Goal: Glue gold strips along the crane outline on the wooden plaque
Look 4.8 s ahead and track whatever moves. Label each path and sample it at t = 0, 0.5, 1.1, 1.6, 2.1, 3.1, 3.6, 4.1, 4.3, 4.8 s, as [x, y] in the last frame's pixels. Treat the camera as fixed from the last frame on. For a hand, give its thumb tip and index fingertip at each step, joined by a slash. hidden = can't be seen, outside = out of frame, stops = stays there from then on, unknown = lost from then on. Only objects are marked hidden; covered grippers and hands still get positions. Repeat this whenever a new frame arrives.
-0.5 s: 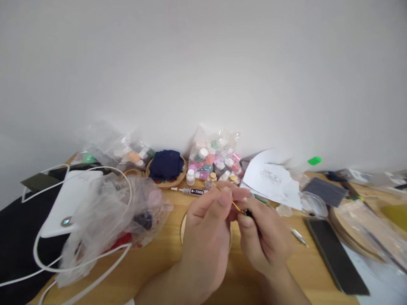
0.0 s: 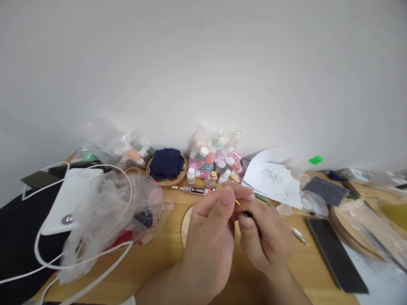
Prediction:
thin gold strip: [237, 202] [238, 203] [233, 199] [228, 196] [228, 194] [248, 203] [255, 207] [230, 232] [204, 229] [212, 225]
black tweezers: [250, 215] [251, 214] [252, 214] [251, 213] [252, 213] [273, 203] [281, 205] [258, 218] [241, 218] [230, 214]
left hand: [233, 191]/[248, 197] [233, 191]/[250, 199] [241, 193]/[262, 207] [239, 194]/[263, 209] [244, 193]/[263, 213] [266, 214]/[276, 245] [265, 218]/[276, 251] [225, 215]/[228, 233] [193, 216]/[196, 217] [205, 248]/[212, 234]
right hand: [243, 216]/[226, 208] [244, 214]/[226, 208] [246, 214]/[229, 204] [244, 214]/[230, 203] [244, 215]/[229, 202] [255, 199]/[253, 188] [254, 201]/[255, 198] [249, 215]/[242, 218] [237, 218]/[234, 221] [225, 216]/[222, 217]

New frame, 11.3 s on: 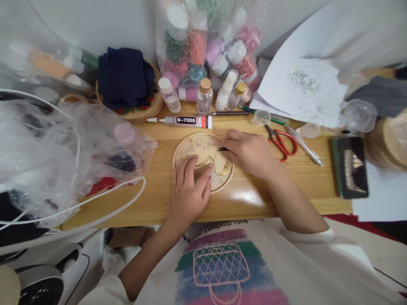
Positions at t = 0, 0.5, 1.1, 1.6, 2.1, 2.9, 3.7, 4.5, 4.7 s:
thin gold strip: [211, 158] [211, 158] [210, 158] [220, 179] hidden hidden hidden hidden hidden
black tweezers: [224, 150] [226, 150] [228, 149] [241, 178] hidden hidden hidden hidden hidden
left hand: [206, 179]/[213, 167] [205, 180]/[211, 166] [202, 180]/[208, 168] [211, 179]/[216, 185] unknown
right hand: [225, 148]/[221, 148] [224, 150]/[221, 149] [227, 147]/[222, 150] [242, 170]/[227, 173] unknown

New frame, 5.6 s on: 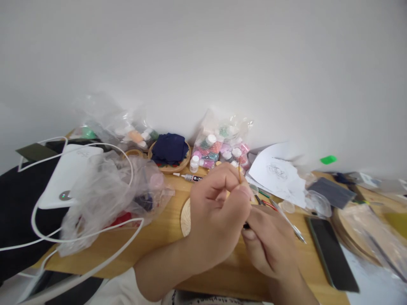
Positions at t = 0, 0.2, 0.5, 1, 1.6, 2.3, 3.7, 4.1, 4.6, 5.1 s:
thin gold strip: [240, 179] [242, 182] [243, 199] [245, 182] [238, 179] [238, 179] [248, 182] [260, 187] stops
black tweezers: [247, 226] [250, 222] [252, 224] [249, 225] [244, 216] [243, 216] [262, 221] [271, 222] stops
left hand: [246, 187]/[236, 212] [246, 189]/[236, 213] [245, 186]/[236, 212] [248, 186]/[234, 212] [239, 184]/[230, 205] [239, 185]/[226, 205] [256, 185]/[241, 210] [286, 192]/[254, 215] [278, 195]/[251, 216] [278, 196]/[255, 219]
right hand: [247, 229]/[227, 226] [249, 228]/[227, 222] [250, 230]/[227, 219] [250, 231]/[225, 217] [244, 217]/[225, 207] [244, 217]/[231, 219] [261, 228]/[242, 234] [273, 229]/[246, 233] [270, 233]/[242, 231] [270, 234]/[242, 223]

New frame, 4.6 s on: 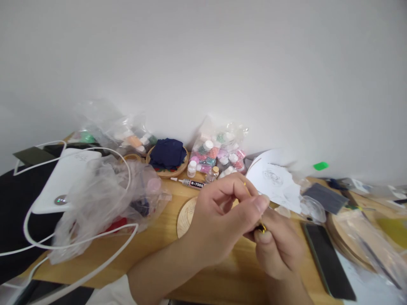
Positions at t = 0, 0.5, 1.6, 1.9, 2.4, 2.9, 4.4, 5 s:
thin gold strip: [253, 195] [253, 195] [251, 190] [251, 191] [244, 188] [244, 190] [243, 191] [244, 193]
black tweezers: [261, 229] [262, 228] [262, 222] [261, 222] [262, 219] [260, 221] [260, 211] [265, 228]
left hand: [268, 199]/[244, 219] [269, 200]/[248, 223] [266, 196]/[247, 217] [265, 196]/[245, 217] [259, 190]/[241, 214] [258, 190]/[240, 215] [254, 190]/[250, 210] [260, 192]/[262, 209]
right hand: [262, 236]/[236, 235] [261, 237]/[236, 227] [261, 225]/[237, 219] [259, 225]/[236, 221] [260, 225]/[240, 220] [259, 229]/[238, 217] [257, 213]/[242, 224] [264, 213]/[254, 233]

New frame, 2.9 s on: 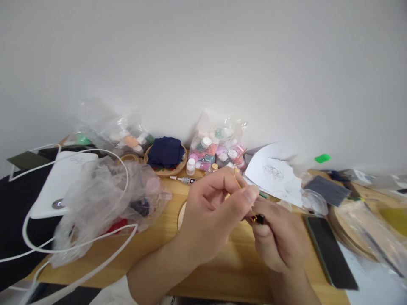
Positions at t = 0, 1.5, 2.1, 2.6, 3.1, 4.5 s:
black tweezers: [259, 219] [260, 208] [264, 226] [269, 228] [265, 226] [257, 212]
left hand: [256, 188]/[238, 214] [252, 187]/[248, 209] [259, 189]/[261, 206] [262, 188]/[268, 204] [262, 191]/[271, 204] [250, 186]/[240, 214]
right hand: [259, 227]/[237, 216] [256, 210]/[240, 223] [264, 210]/[253, 231] [269, 209]/[258, 231] [262, 209]/[254, 230] [253, 215]/[238, 214]

